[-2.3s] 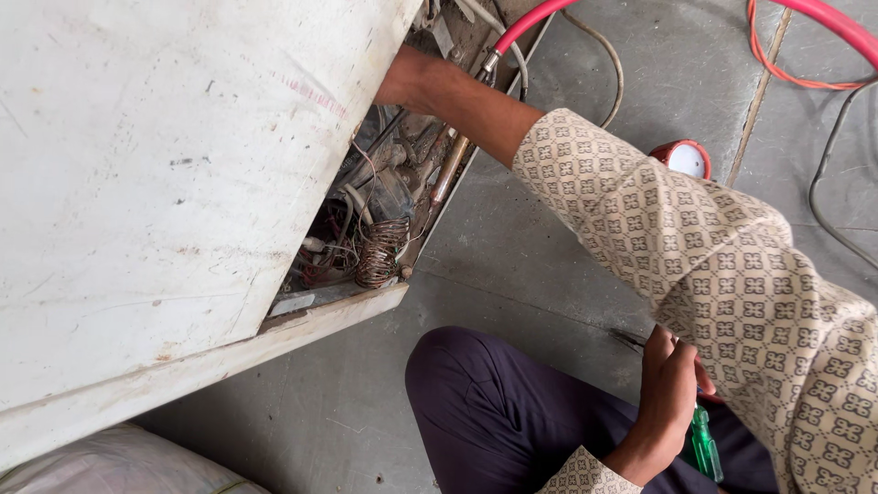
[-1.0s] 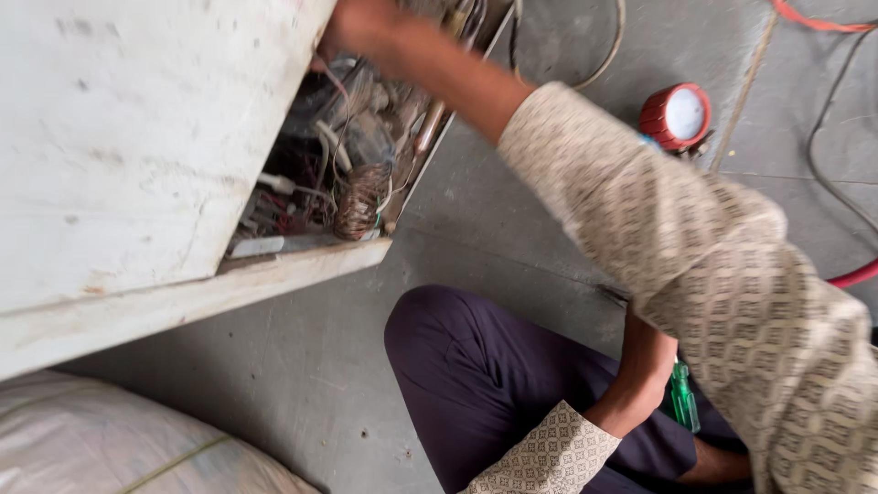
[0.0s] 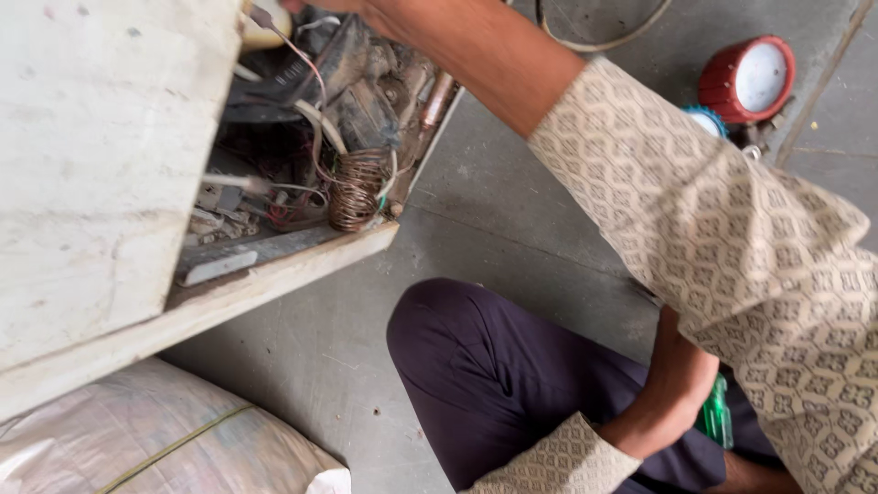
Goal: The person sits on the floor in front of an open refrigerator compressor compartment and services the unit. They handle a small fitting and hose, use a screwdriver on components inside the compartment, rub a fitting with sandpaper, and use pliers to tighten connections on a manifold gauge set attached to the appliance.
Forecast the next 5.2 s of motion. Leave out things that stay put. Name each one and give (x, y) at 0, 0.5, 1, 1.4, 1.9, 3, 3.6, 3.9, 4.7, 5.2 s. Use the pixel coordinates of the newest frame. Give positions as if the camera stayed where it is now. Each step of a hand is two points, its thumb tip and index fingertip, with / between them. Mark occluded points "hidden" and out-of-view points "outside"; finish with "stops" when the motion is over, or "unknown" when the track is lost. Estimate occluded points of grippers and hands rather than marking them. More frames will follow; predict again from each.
green-handled screwdriver: (715, 405) (715, 409) (705, 422) (707, 421) (706, 433) (705, 374) (709, 381) (716, 398) (722, 404) (726, 402)
small off-white plastic tray: (263, 23) (263, 23) (271, 15) (313, 9) outside outside outside (306, 4) outside (379, 106)
left hand: (728, 299)/(737, 290) (731, 308)/(729, 293) (698, 318)/(700, 302) (703, 288)/(706, 270) (702, 270)/(709, 261) (717, 284)/(720, 277) (712, 283)/(719, 275) (689, 288)/(710, 282) (711, 285)/(720, 279) (691, 292)/(705, 288)

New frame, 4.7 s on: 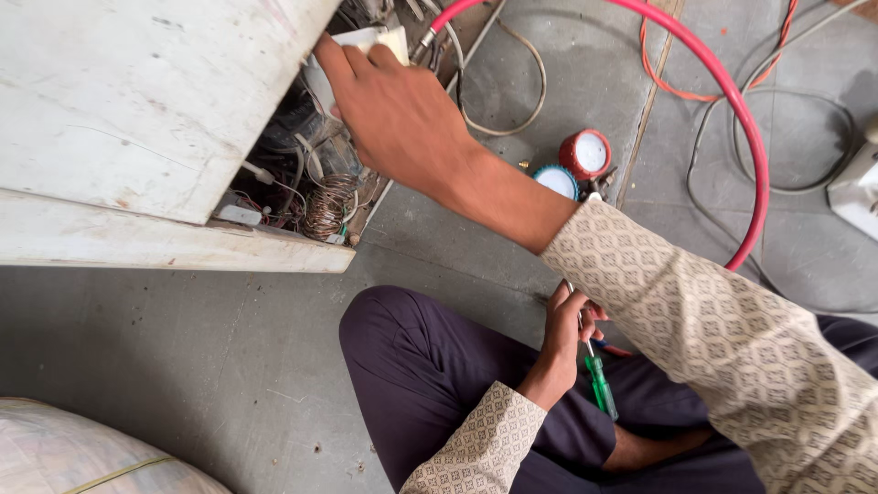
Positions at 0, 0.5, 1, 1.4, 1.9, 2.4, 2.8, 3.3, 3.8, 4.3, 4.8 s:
green-handled screwdriver: (587, 343) (590, 346) (588, 345) (596, 304) stops
small off-white plastic tray: (350, 62) (363, 121) (461, 232) (479, 249) (481, 252) (472, 231) (467, 226) stops
reddish-brown sandpaper piece: hidden hidden (468, 224) (482, 241) (523, 243) (570, 244) (550, 236) (557, 250) (554, 254) (482, 253) (548, 258)
left hand: (587, 289)/(594, 288) (578, 301)/(587, 297) (563, 282)/(582, 280) (441, 247)/(472, 224) (496, 245)/(468, 223) (454, 222)/(424, 203) (558, 248)/(534, 213) (545, 240)/(533, 218) (532, 234)/(534, 211) (472, 221)/(476, 210) (529, 229)/(520, 214)
right hand: (343, 103)/(332, 55) (379, 161)/(362, 113) (523, 275)/(507, 260) (525, 299)/(521, 273) (535, 261)/(545, 241) (572, 239)/(555, 232) (559, 247)/(540, 230) (574, 240)/(561, 223) (576, 228)/(562, 236) (600, 212)/(600, 205) (553, 257)/(558, 206)

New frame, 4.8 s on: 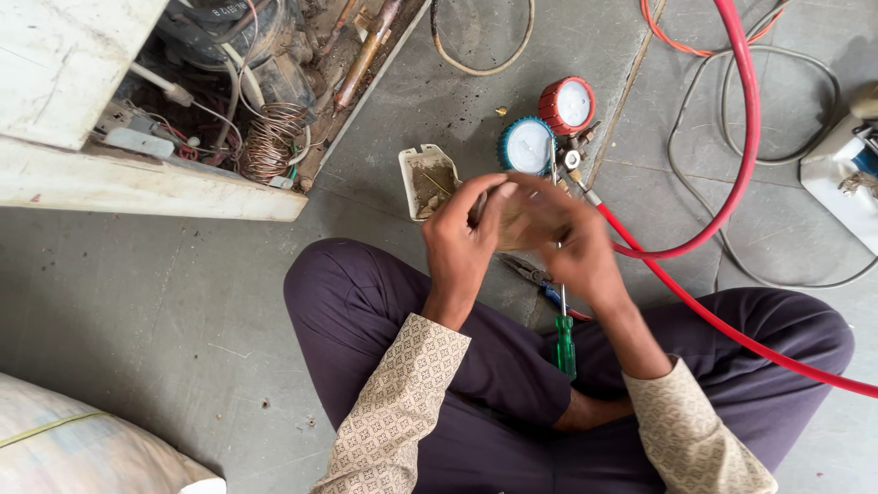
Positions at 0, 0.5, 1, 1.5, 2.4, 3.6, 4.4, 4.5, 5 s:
small off-white plastic tray: (429, 181) (431, 166) (434, 136) (416, 117) (424, 140) (433, 144) stops
reddish-brown sandpaper piece: (519, 220) (583, 189) (552, 206) (557, 212) (546, 207) (512, 224) (515, 237) (519, 221) (530, 202)
left hand: (501, 186)/(493, 168) (443, 199)/(438, 180) (394, 101)/(404, 118) (362, 89)/(380, 88) (460, 181)/(455, 154) (501, 183)/(493, 183) (507, 184)/(493, 186) (503, 167)/(484, 162) (488, 66)/(469, 17)
right hand: (525, 219)/(535, 162) (583, 196)/(584, 154) (560, 206)/(549, 177) (556, 210)/(543, 185) (551, 215)/(544, 179) (518, 219)/(509, 221) (514, 230)/(500, 222) (526, 219)/(510, 216) (539, 216)/(526, 210)

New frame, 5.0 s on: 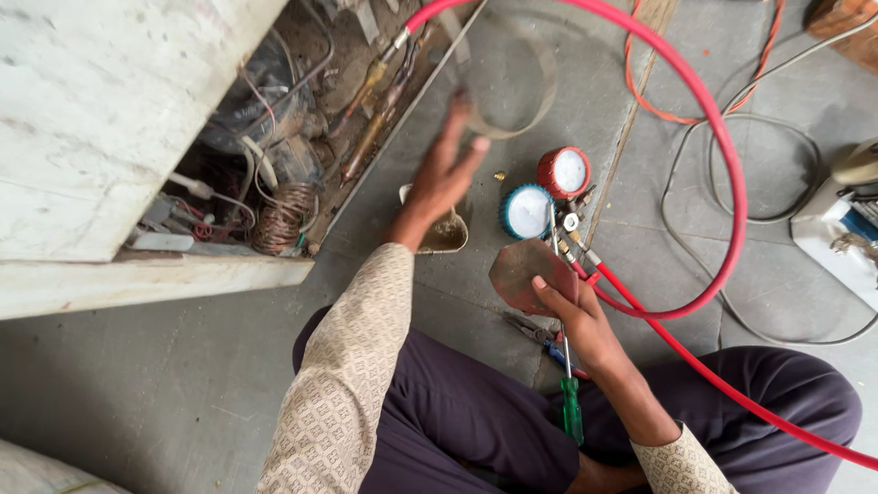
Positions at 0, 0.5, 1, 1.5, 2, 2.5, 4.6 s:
green-handled screwdriver: (567, 350) (567, 350) (567, 350) (563, 309) (534, 296) (517, 289) (488, 325)
reddish-brown sandpaper piece: (532, 276) (577, 258) (649, 220) (642, 210) stops
left hand: (487, 141)/(468, 96) (448, 128)/(427, 92) (437, 143)/(413, 99) (462, 147)/(436, 107) (489, 197)/(504, 175) (470, 193)/(487, 196) (406, 209)/(432, 207)
right hand: (541, 282)/(528, 272) (579, 267)/(575, 273) (617, 289)/(669, 249) (573, 365)/(564, 372) (558, 351)/(534, 347) (538, 354)/(527, 334) (565, 401)/(547, 407)

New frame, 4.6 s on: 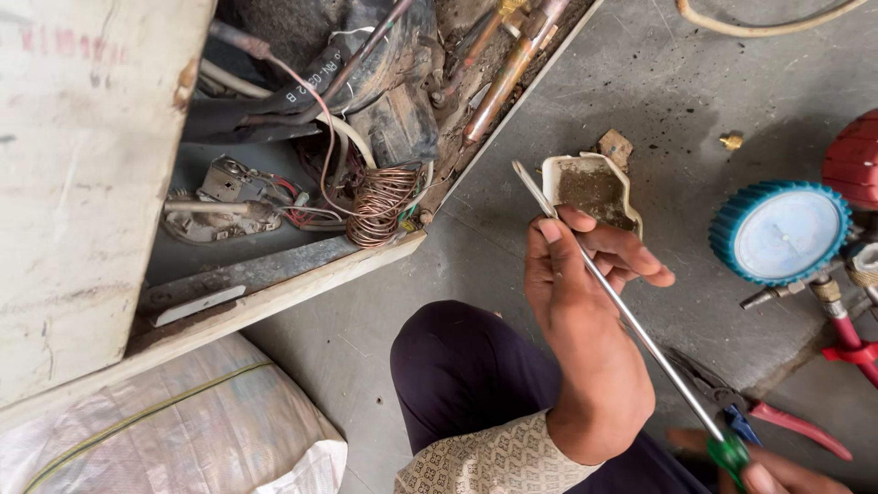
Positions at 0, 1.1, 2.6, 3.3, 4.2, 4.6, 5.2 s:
green-handled screwdriver: (642, 336) (606, 331) (599, 306) (527, 148) (544, 226) (725, 444) (789, 426)
left hand: (541, 225)/(586, 223) (573, 224)/(509, 199) (571, 183)/(502, 123) (580, 163)/(513, 106) (554, 151)/(496, 107) (536, 128)/(468, 68) (520, 100)/(481, 89)
right hand: (734, 459)/(702, 445) (644, 386)/(640, 377) (641, 380)/(637, 361) (565, 186)/(593, 137) (622, 261)/(681, 225) outside outside

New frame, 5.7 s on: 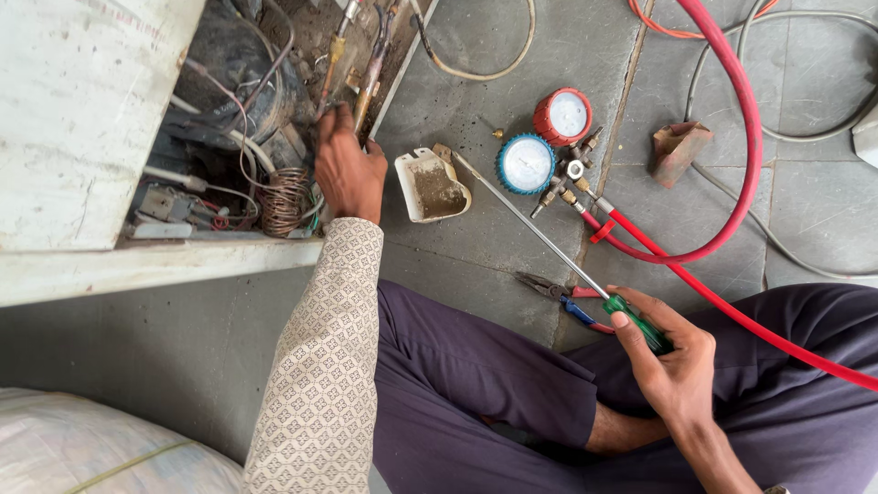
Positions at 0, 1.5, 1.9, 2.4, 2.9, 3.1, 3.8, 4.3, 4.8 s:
green-handled screwdriver: (564, 257) (574, 239) (575, 242) (559, 249) (563, 253) (566, 252) (553, 257) (548, 266) (549, 264)
left hand: (366, 141)/(340, 104) (428, 186)/(433, 158) (438, 169)/(428, 142) (372, 64)/(327, 61) (335, 5)/(305, 41) (351, 5)/(313, 45) (336, 4)/(313, 47) (358, 13)/(346, 45) (351, 19)/(333, 59)
right hand: (619, 318)/(618, 291) (630, 316)/(632, 288) (624, 310)/(628, 284) (612, 312)/(616, 286) (612, 314)/(616, 287) (614, 315)/(618, 288) (608, 313)/(607, 286) (596, 315)/(593, 290) (597, 312)/(591, 288)

